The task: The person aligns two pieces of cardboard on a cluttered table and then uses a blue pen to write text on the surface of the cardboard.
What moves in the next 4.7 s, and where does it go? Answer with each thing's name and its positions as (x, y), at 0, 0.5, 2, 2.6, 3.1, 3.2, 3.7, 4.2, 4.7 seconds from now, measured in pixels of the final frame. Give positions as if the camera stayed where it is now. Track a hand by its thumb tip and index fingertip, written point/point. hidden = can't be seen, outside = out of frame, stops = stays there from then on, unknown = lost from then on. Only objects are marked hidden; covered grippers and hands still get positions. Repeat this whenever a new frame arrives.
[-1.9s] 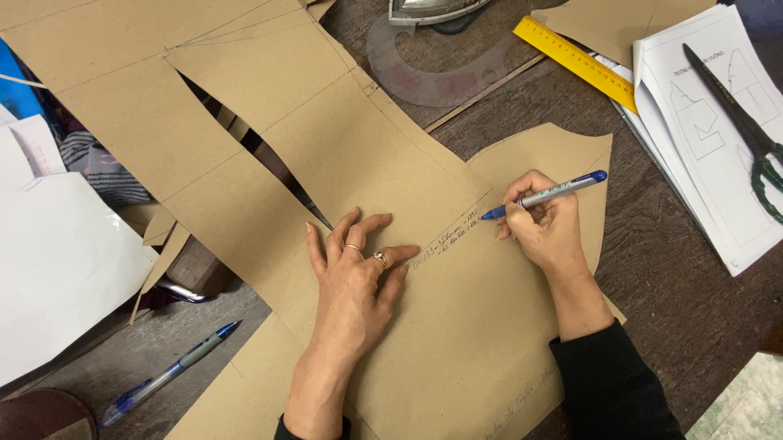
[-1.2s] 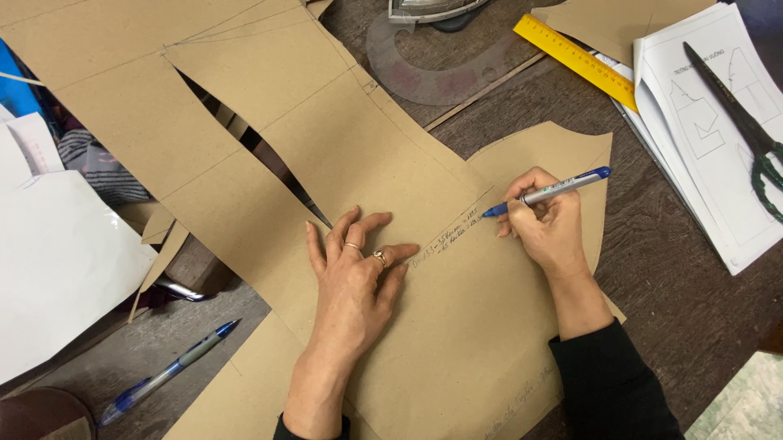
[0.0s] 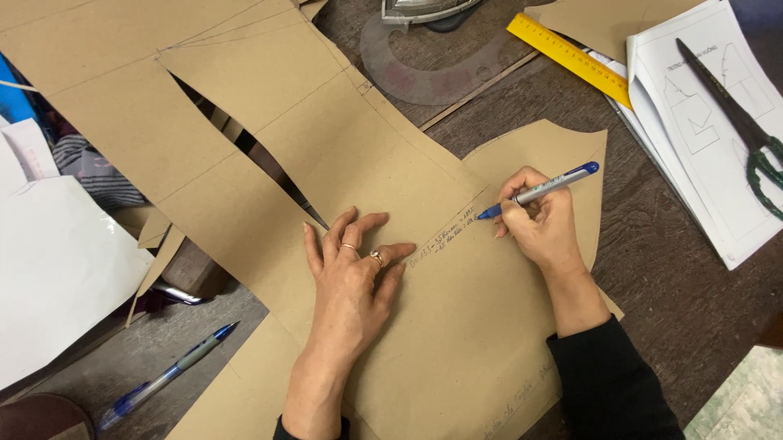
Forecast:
blue and silver ballpoint pen: (538, 192) (589, 170) (572, 179) (570, 180) (559, 176) (558, 177) stops
right hand: (507, 205)/(500, 205) (558, 157)/(559, 158) (539, 164)/(538, 168) (537, 166)/(535, 169) (524, 168)/(527, 150) (520, 171)/(523, 152) (518, 178)/(520, 179) (517, 181)/(517, 185) (514, 179)/(515, 184)

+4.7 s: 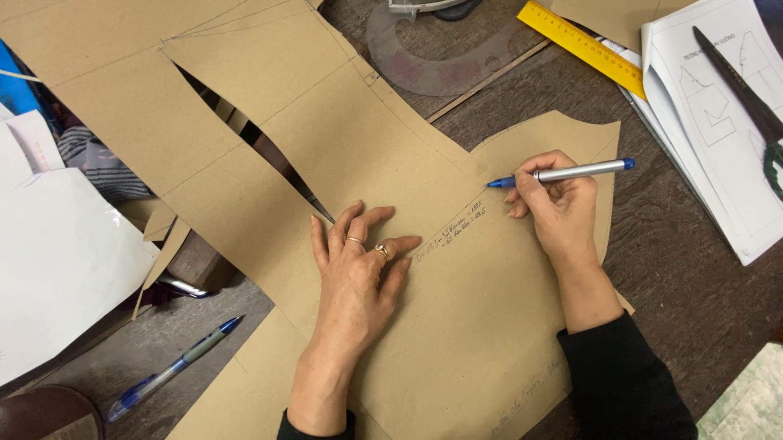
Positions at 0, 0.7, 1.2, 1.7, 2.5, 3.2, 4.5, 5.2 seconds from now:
blue and silver ballpoint pen: (560, 174) (550, 182) (551, 186) (546, 190) (549, 188) (557, 182) (528, 213) (520, 214)
right hand: (518, 171)/(519, 176) (507, 182)/(508, 179) (513, 193)/(510, 197) (510, 197)/(506, 198) (513, 196)/(509, 196) (517, 187)/(516, 188) (489, 216)/(489, 215) (485, 222)/(484, 221)

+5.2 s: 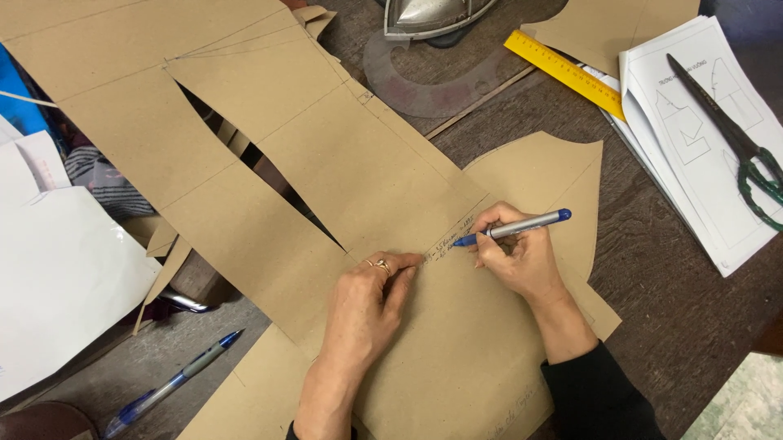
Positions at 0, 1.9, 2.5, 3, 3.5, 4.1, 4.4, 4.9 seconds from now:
blue and silver ballpoint pen: (511, 229) (529, 218) (527, 217) (542, 209) (533, 198) (536, 206) (542, 205) (542, 202)
left hand: (409, 271)/(423, 262) (496, 247)/(507, 246) outside (479, 303)/(482, 296) (444, 291)/(429, 243) stops
right hand: (478, 237)/(477, 236) (491, 222)/(491, 216) (488, 219)/(489, 215) (504, 205)/(504, 209) (503, 205)/(498, 199) (498, 208)/(499, 207) (504, 210)/(506, 208) (508, 209)/(506, 208)

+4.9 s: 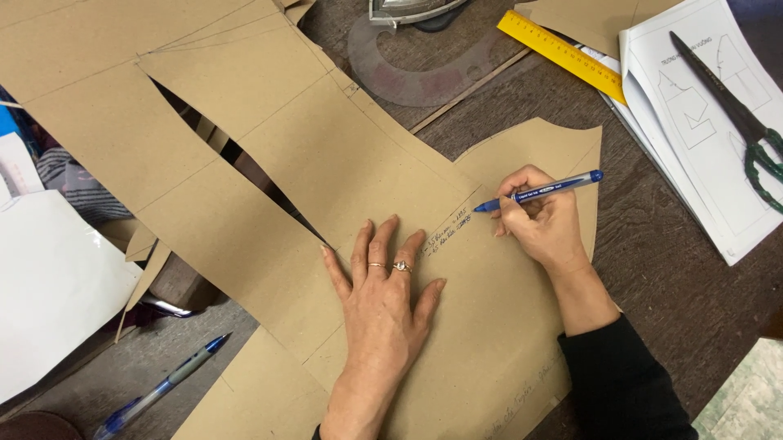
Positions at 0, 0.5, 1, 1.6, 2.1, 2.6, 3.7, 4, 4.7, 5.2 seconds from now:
blue and silver ballpoint pen: (538, 192) (540, 191) (546, 187) (547, 186) (550, 185) (549, 186) (556, 181) (558, 180) stops
right hand: (502, 200)/(501, 199) (506, 201)/(502, 200) (509, 197)/(506, 197) (512, 196)/(510, 196) (514, 194)/(511, 193) (512, 195)/(508, 194) (521, 192)/(517, 189) (524, 186)/(519, 186) stops

